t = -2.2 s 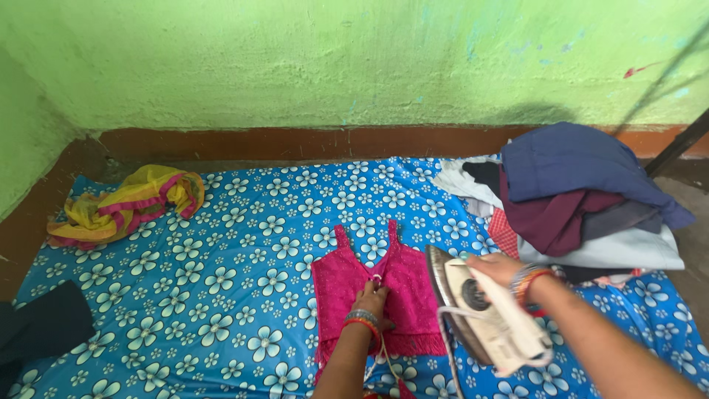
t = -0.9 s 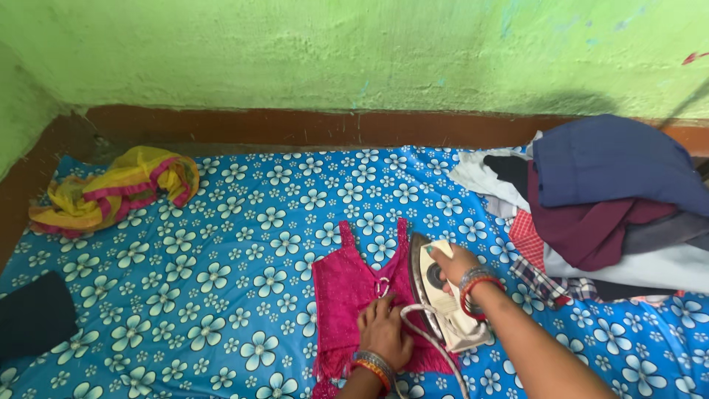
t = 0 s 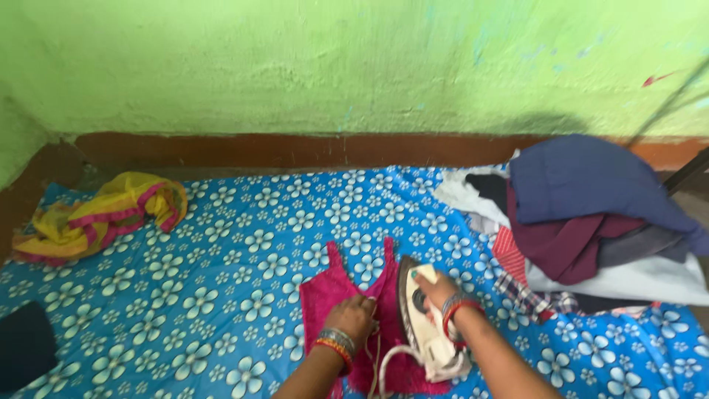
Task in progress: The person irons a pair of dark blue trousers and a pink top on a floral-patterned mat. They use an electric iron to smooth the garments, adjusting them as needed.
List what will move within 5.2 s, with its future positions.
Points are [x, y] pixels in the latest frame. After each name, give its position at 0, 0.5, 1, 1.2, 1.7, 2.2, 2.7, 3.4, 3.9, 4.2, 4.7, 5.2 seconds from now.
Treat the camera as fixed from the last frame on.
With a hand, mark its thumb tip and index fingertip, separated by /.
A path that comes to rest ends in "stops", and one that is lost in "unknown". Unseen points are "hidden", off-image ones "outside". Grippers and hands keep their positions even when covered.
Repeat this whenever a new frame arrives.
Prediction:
cream electric iron: [429, 318] [423, 311] [422, 301] [420, 300] [422, 301] [423, 301] [434, 331] [411, 319] [410, 322] [405, 306] [400, 302] [400, 309]
left hand: [374, 322]/[369, 304] [380, 330]/[376, 298] [362, 298]/[366, 281] [377, 292]/[368, 281] [380, 281]/[373, 281] [377, 287]/[372, 283] [376, 287]/[372, 283] [348, 289]/[344, 278] [356, 320]/[334, 289] [356, 319]/[336, 290] [356, 316]/[341, 289] unknown
right hand: [414, 273]/[421, 278] [411, 269]/[415, 273] [411, 258]/[415, 265] [410, 257]/[414, 265] [410, 258]/[413, 264] [412, 261]/[420, 263] [419, 286]/[422, 295] [397, 278]/[403, 280] [392, 281]/[399, 284] [385, 267]/[395, 275] [381, 265]/[387, 270] [380, 273]/[389, 279]

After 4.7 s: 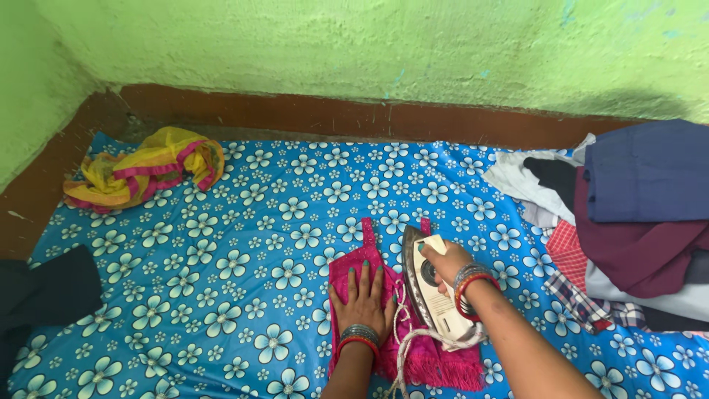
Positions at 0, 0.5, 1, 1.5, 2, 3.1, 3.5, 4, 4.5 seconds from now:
cream electric iron: [439, 288] [438, 296] [432, 284] [426, 271] [452, 307] [452, 330] [445, 322] stops
right hand: [423, 247]/[427, 253] [420, 256]/[428, 263] [414, 245]/[421, 251] [410, 230]/[416, 236] [433, 266]/[441, 267] [436, 288]/[444, 294] [430, 278]/[440, 286] stops

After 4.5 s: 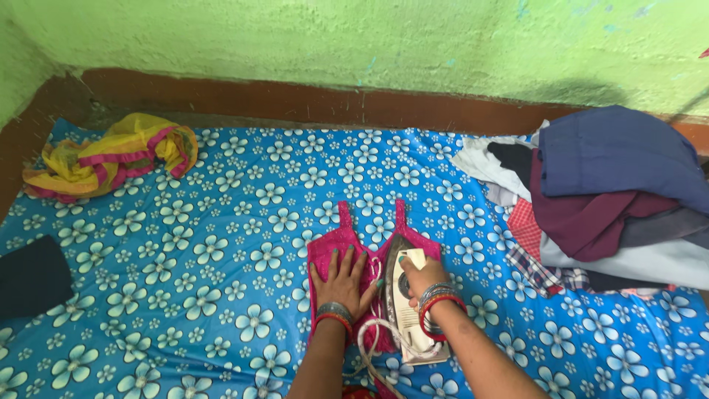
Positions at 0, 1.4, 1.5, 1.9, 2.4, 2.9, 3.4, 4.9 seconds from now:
cream electric iron: [415, 299] [444, 281] [445, 274] [444, 255] [445, 250] [448, 273] [437, 305] [416, 243]
right hand: [402, 259]/[409, 267] [437, 240]/[444, 249] [437, 233]/[441, 242] [438, 212]/[445, 224] [442, 208]/[446, 220] [437, 231]/[443, 243] [426, 273]/[427, 277] [406, 203]/[413, 212]

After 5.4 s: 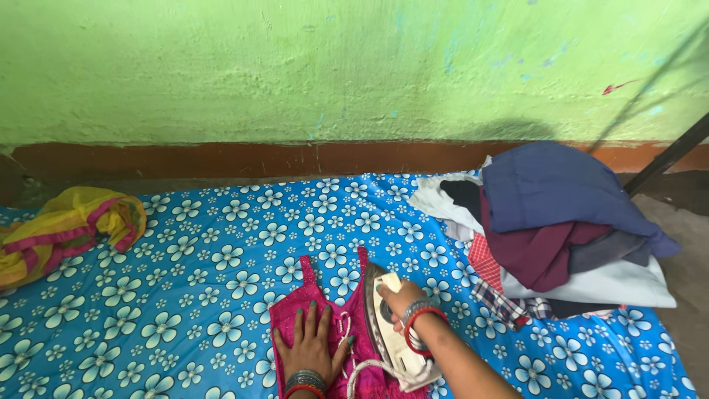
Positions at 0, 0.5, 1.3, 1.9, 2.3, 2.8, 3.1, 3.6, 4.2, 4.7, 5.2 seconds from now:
cream electric iron: [397, 327] [403, 333] [403, 332] [402, 336] [404, 329] [401, 330] [399, 330] [400, 329] [400, 331] [368, 335] [321, 335]
left hand: [347, 339]/[326, 307] [346, 339]/[326, 308] [348, 304]/[346, 301] [402, 259]/[398, 253] [387, 281]/[387, 275] [277, 282]/[272, 282] [282, 289]/[281, 287] [372, 343]/[370, 336] [292, 303]/[265, 286] [279, 348]/[258, 326] [281, 351]/[263, 323]
right hand: [379, 286]/[388, 291] [384, 294]/[396, 296] [383, 291]/[393, 295] [381, 290]/[387, 300] [382, 284]/[387, 299] [382, 292]/[395, 290] [382, 291]/[398, 286] [383, 290]/[390, 295] [381, 294]/[389, 300] [353, 291]/[355, 297] [311, 296]/[319, 301]

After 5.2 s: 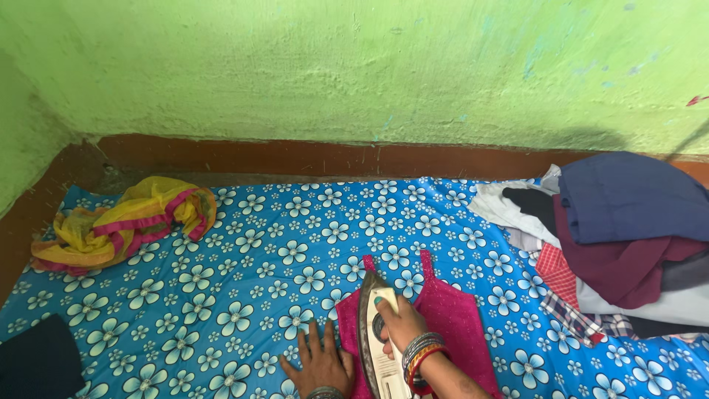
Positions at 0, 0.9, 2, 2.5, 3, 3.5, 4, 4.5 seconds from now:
cream electric iron: [387, 341] [377, 339] [359, 343] [379, 374] [458, 361] [446, 336] [458, 351] [466, 329]
left hand: [344, 353]/[326, 323] [321, 332]/[303, 313] [318, 333]/[315, 328] [320, 334]/[316, 332] [329, 333]/[322, 336] [348, 325]/[343, 322] [426, 370]/[413, 328] [427, 370]/[406, 329]
right hand: [379, 301]/[384, 306] [365, 291]/[371, 295] [345, 299]/[353, 299] [363, 334]/[374, 321] [452, 316]/[451, 315] [441, 289]/[448, 296] [451, 304]/[454, 309] [459, 283]/[468, 283]

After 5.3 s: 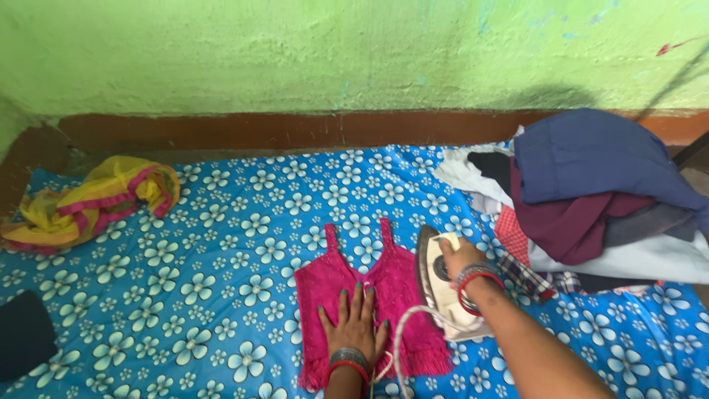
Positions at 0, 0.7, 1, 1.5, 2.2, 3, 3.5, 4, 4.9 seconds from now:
cream electric iron: [450, 285] [501, 299] stops
pink sleeveless top: [370, 309] [370, 309] [370, 309] [369, 313] [411, 284] [468, 258] [495, 239] [518, 253] [617, 170]
left hand: [386, 323]/[369, 289] [385, 323]/[368, 289] [384, 322]/[367, 288] [329, 295]/[312, 277] [359, 254]/[350, 245] [466, 229]/[430, 189] [470, 227]/[455, 226] [467, 224]/[470, 231] [473, 223]/[441, 176]
right hand: [443, 240]/[453, 242] [436, 284]/[440, 269] [425, 308]/[442, 299] [418, 302]/[431, 296] [448, 222]/[449, 199] [439, 210]/[436, 207] [489, 210]/[474, 199] [523, 206]/[504, 200] [476, 207]/[461, 183]

